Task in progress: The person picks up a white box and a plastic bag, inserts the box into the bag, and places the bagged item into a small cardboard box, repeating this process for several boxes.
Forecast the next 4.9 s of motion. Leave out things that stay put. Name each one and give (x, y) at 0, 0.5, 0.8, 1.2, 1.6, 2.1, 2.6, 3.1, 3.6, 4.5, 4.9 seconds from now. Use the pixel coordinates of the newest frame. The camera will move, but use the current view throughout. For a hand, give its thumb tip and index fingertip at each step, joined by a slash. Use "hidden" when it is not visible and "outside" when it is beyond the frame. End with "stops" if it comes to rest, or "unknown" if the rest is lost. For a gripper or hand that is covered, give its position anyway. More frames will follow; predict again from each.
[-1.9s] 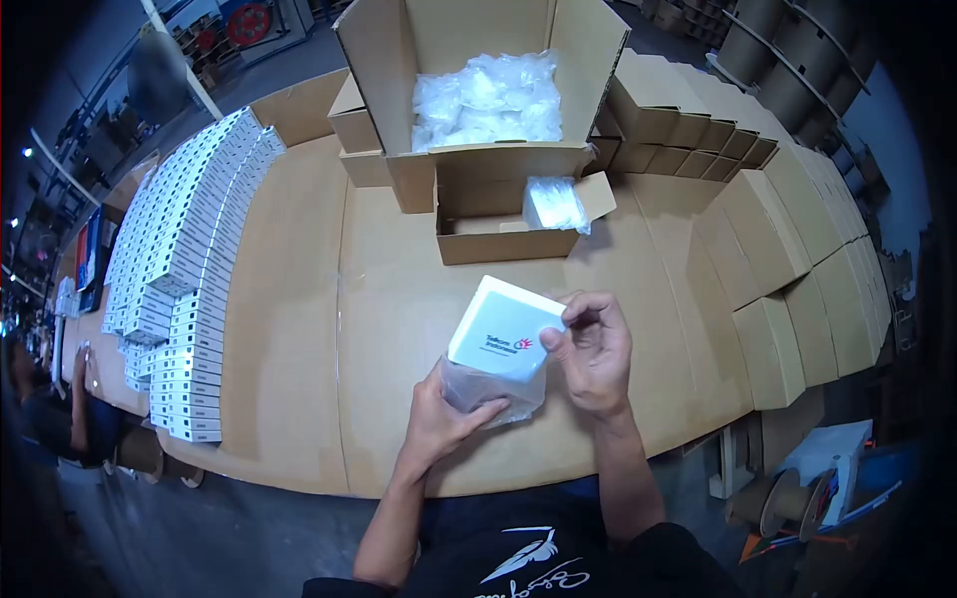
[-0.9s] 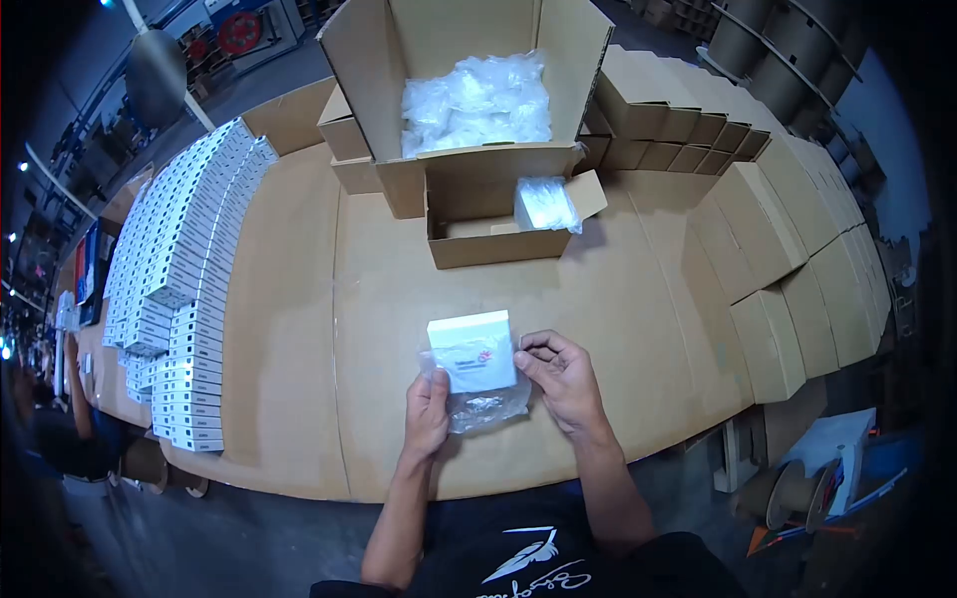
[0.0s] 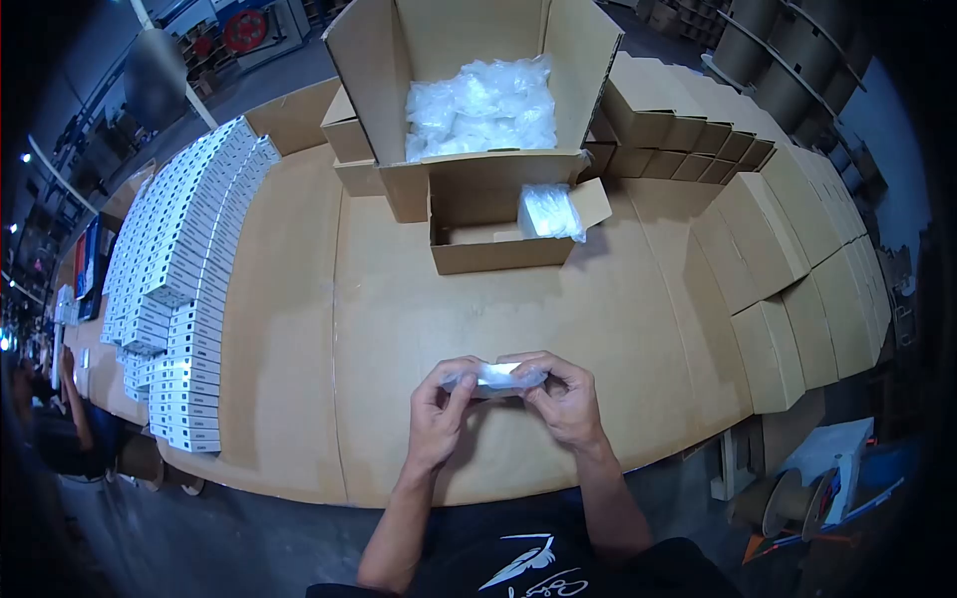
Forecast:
white box with logo: (498, 377) (496, 372) (498, 386) (506, 384) (507, 377) (535, 190) (524, 204) (523, 217) stops
clear plastic bag: (496, 381) (496, 369) (498, 385) (505, 388) (507, 383) (531, 185) (523, 199) (522, 213) stops
white box with logo: hidden hidden hidden hidden hidden hidden hidden hidden hidden (156, 303) (156, 328)
left hand: (471, 379)/(479, 365) (455, 360)/(471, 361) (448, 360)/(475, 357) (492, 391)/(491, 373) (501, 385)/(492, 365) (498, 275)/(487, 222) (495, 280)/(495, 244) (495, 295)/(495, 253) (387, 334)/(362, 294) (165, 317)/(152, 298) (171, 351)/(156, 339)
right hand: (515, 389)/(513, 373) (520, 395)/(518, 376) (514, 399)/(511, 374) (523, 394)/(524, 371) (543, 386)/(538, 370) (550, 220)/(560, 208) (533, 227)/(538, 215) (521, 227)/(527, 222) (515, 253)/(538, 205) (190, 273)/(164, 267) (179, 284)/(153, 261)

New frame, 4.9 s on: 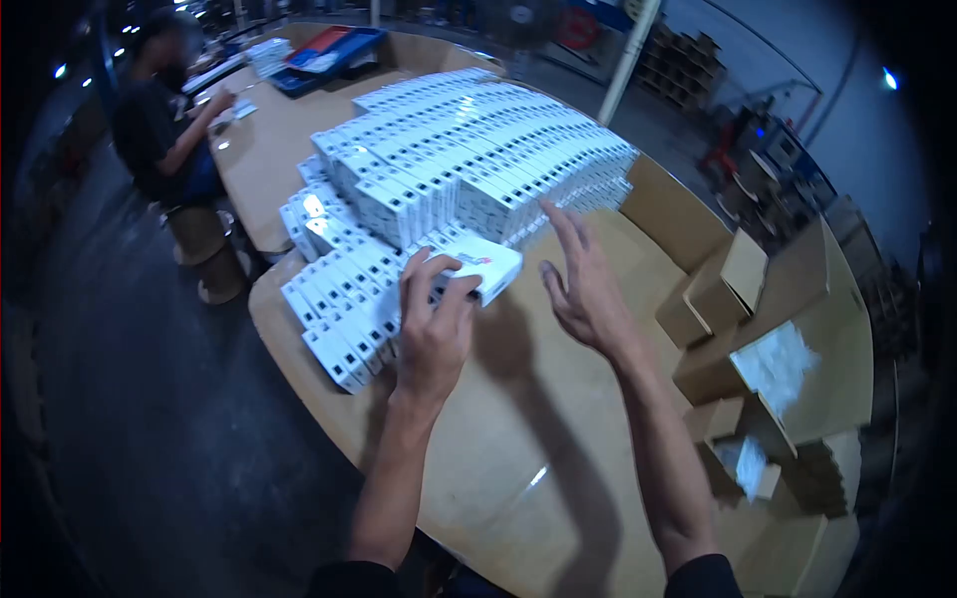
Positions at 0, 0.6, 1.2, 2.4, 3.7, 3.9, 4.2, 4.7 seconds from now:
white box with logo: (478, 266) (762, 448) (805, 380) (774, 505) (710, 559) (717, 557) (721, 557) (725, 567)
clear plastic bag: hidden hidden hidden (744, 504) (683, 551) (698, 546) (696, 547) (665, 557)
left hand: (463, 303)/(473, 281) (740, 460)/(751, 440) (759, 376)/(755, 369) (798, 479)/(800, 460) (733, 539)/(739, 503) (692, 556)/(691, 530) (678, 547)/(674, 534) (657, 572)/(664, 547)
right hand: (551, 264)/(549, 207) (751, 473)/(746, 465) (795, 393)/(798, 378) (757, 521)/(745, 523) (680, 578)/(680, 576) (691, 573)/(687, 572) (694, 572)/(688, 572) (715, 575)/(736, 558)

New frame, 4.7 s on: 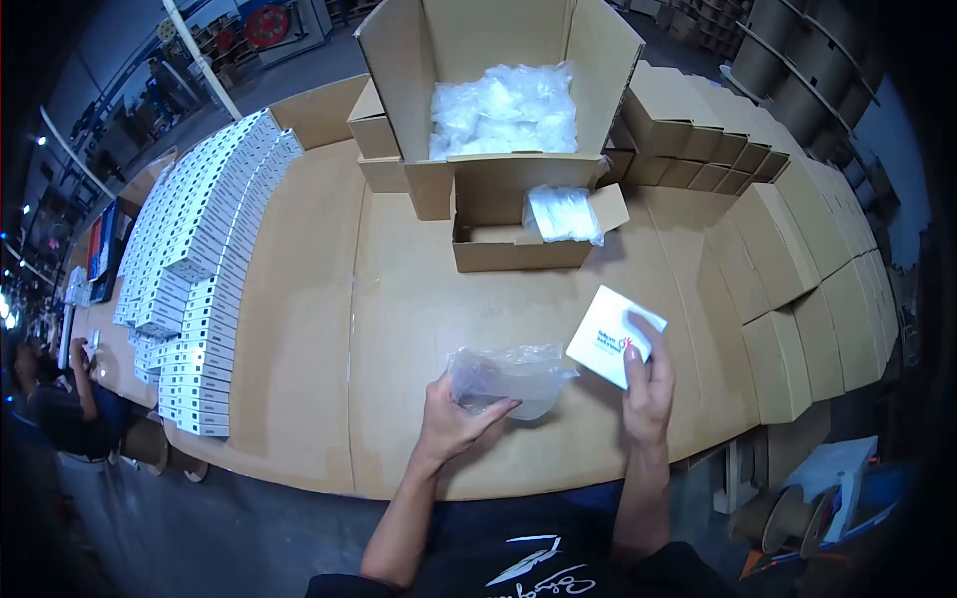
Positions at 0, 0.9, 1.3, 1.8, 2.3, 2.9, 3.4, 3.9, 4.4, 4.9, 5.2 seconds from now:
white box with logo: (616, 338) (510, 352) (499, 366) (493, 364) (498, 376) (513, 371) (521, 387) (516, 385) (519, 386) (518, 382) (544, 206)
clear plastic bag: (508, 380) (511, 387) (507, 392) (493, 379) (499, 379) (507, 370) (512, 381) (510, 379) (516, 389) (517, 387) (541, 202)
left hand: (515, 401)/(495, 371) (526, 401)/(497, 359) (485, 377)/(486, 354) (451, 368)/(466, 336) (447, 371)/(461, 330) (447, 369)/(477, 344) (493, 370)/(502, 371) (475, 358)/(490, 371) (499, 388)/(500, 359) (510, 389)/(506, 365) (502, 314)/(484, 264)
right hand: (610, 356)/(623, 318) (557, 355)/(530, 339) (545, 369)/(520, 327) (540, 359)/(539, 348) (544, 366)/(545, 360) (559, 365)/(559, 364) (552, 363)/(558, 355) (527, 399)/(525, 374) (535, 398)/(535, 377) (546, 394)/(544, 373) (572, 243)/(582, 231)

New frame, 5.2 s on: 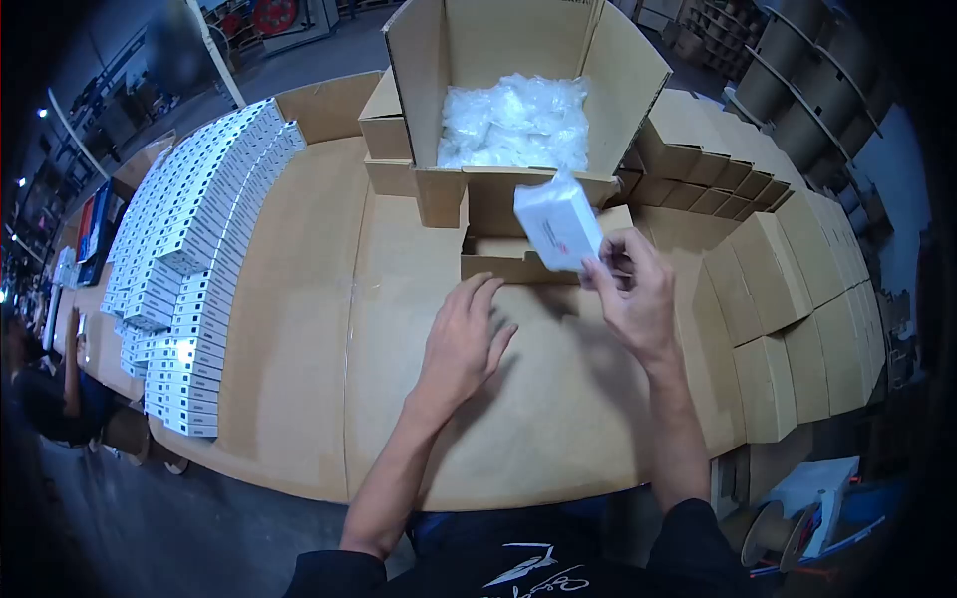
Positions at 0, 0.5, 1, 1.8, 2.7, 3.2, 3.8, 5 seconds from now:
white box with logo: (559, 226) (530, 218) (527, 232) stops
clear plastic bag: (556, 221) (528, 214) (527, 229) stops
white box with logo: hidden hidden hidden hidden (169, 283) (356, 266) (622, 95) (589, 315)
left hand: (510, 330)/(496, 280) (506, 316)/(493, 257) (502, 324)/(485, 269) (259, 316)/(227, 283) (176, 300)/(164, 282) (360, 332)/(333, 306) (565, 136)/(552, 129) (462, 277)/(468, 275)
right hand: (588, 266)/(599, 255) (543, 248)/(550, 240) (536, 243)/(543, 232) (333, 253)/(304, 198) (208, 245)/(176, 226) (355, 281)/(347, 270) (625, 113)/(608, 88) (594, 321)/(572, 321)

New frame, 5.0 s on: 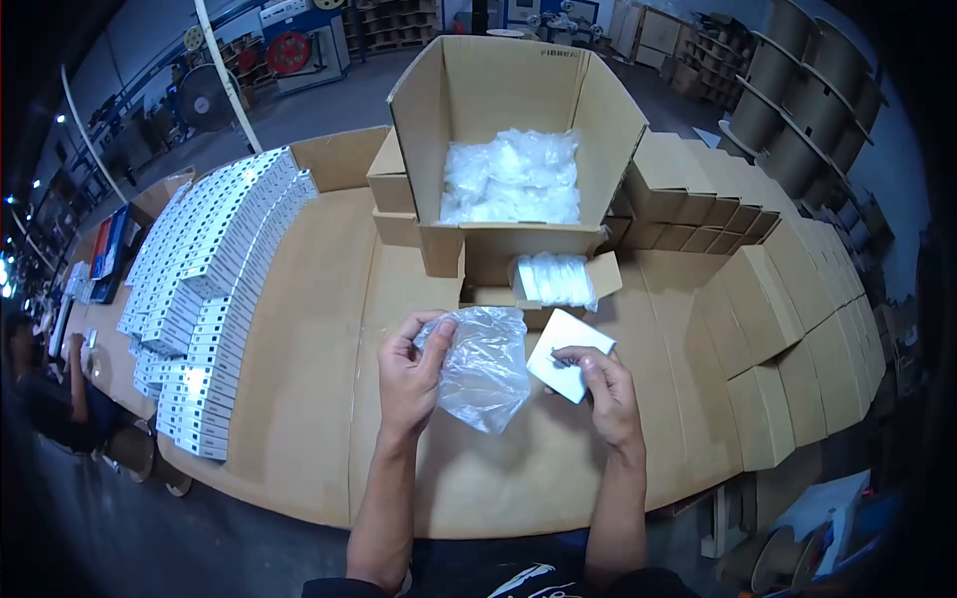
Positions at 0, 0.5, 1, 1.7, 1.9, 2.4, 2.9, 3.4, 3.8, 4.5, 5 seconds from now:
white box with logo: (570, 356) (561, 399) (533, 409) (546, 409) (531, 419) (543, 420) (527, 415) (537, 385) (527, 409) (493, 409) (488, 406)
clear plastic bag: (480, 366) (507, 409) (515, 423) (498, 427) (504, 450) (497, 429) (494, 442) (507, 460) (498, 455) (496, 459) (490, 446)
left hand: (455, 324)/(461, 322) (438, 380)/(433, 357) (471, 425)/(485, 398) (488, 422)/(479, 412) (499, 423)/(500, 415) (489, 417)/(474, 396) (499, 449)/(482, 427) (508, 464)/(492, 440) (500, 459)/(485, 426) (461, 422)/(478, 412) (441, 417)/(456, 398)
right hand: (574, 361)/(555, 362) (538, 413)/(534, 424) (550, 411)/(535, 427) (529, 433)/(527, 434) (519, 446)/(528, 440) (528, 440)/(529, 441) (534, 432)/(518, 435) (557, 403)/(593, 376) (543, 411)/(565, 389) (515, 397)/(524, 380) (523, 427)/(527, 417)

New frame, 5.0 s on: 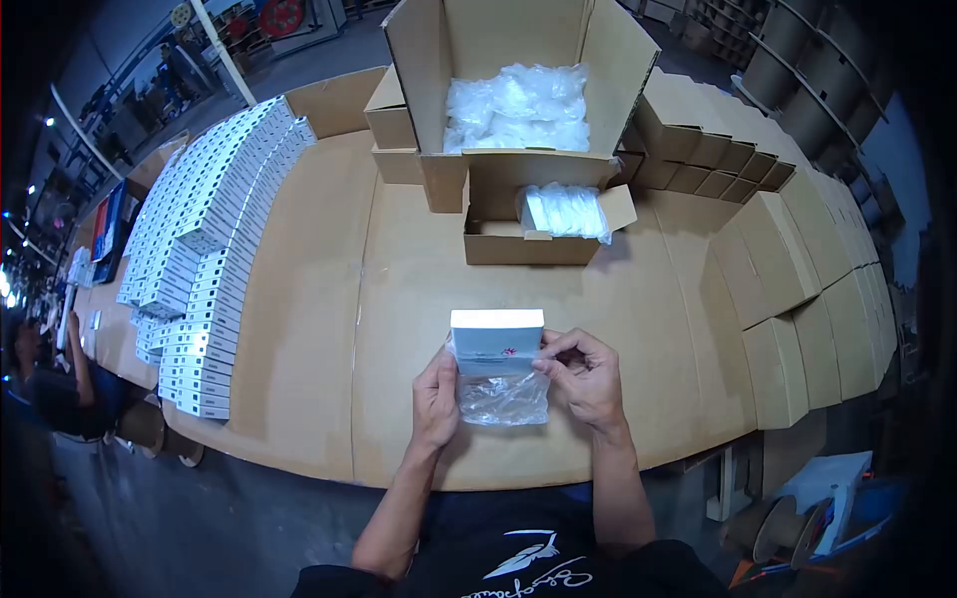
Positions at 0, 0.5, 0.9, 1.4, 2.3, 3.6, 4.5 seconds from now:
white box with logo: (496, 342) (493, 366) (499, 368) (501, 371) (509, 371) (510, 374) (517, 198)
clear plastic bag: (499, 387) (494, 389) (499, 377) (498, 370) (506, 363) (507, 380) (515, 195)
left hand: (446, 356)/(462, 336) (439, 351)/(442, 319) (448, 363)/(454, 317) (435, 357)/(447, 322) (471, 350)/(489, 355) (505, 385)/(507, 365) (521, 274)/(520, 237)
right hand: (534, 365)/(539, 353) (541, 364)/(541, 356) (553, 358)/(564, 353) (553, 352)/(569, 326) (542, 379)/(540, 365) (546, 388)/(548, 372) (531, 218)/(536, 207)

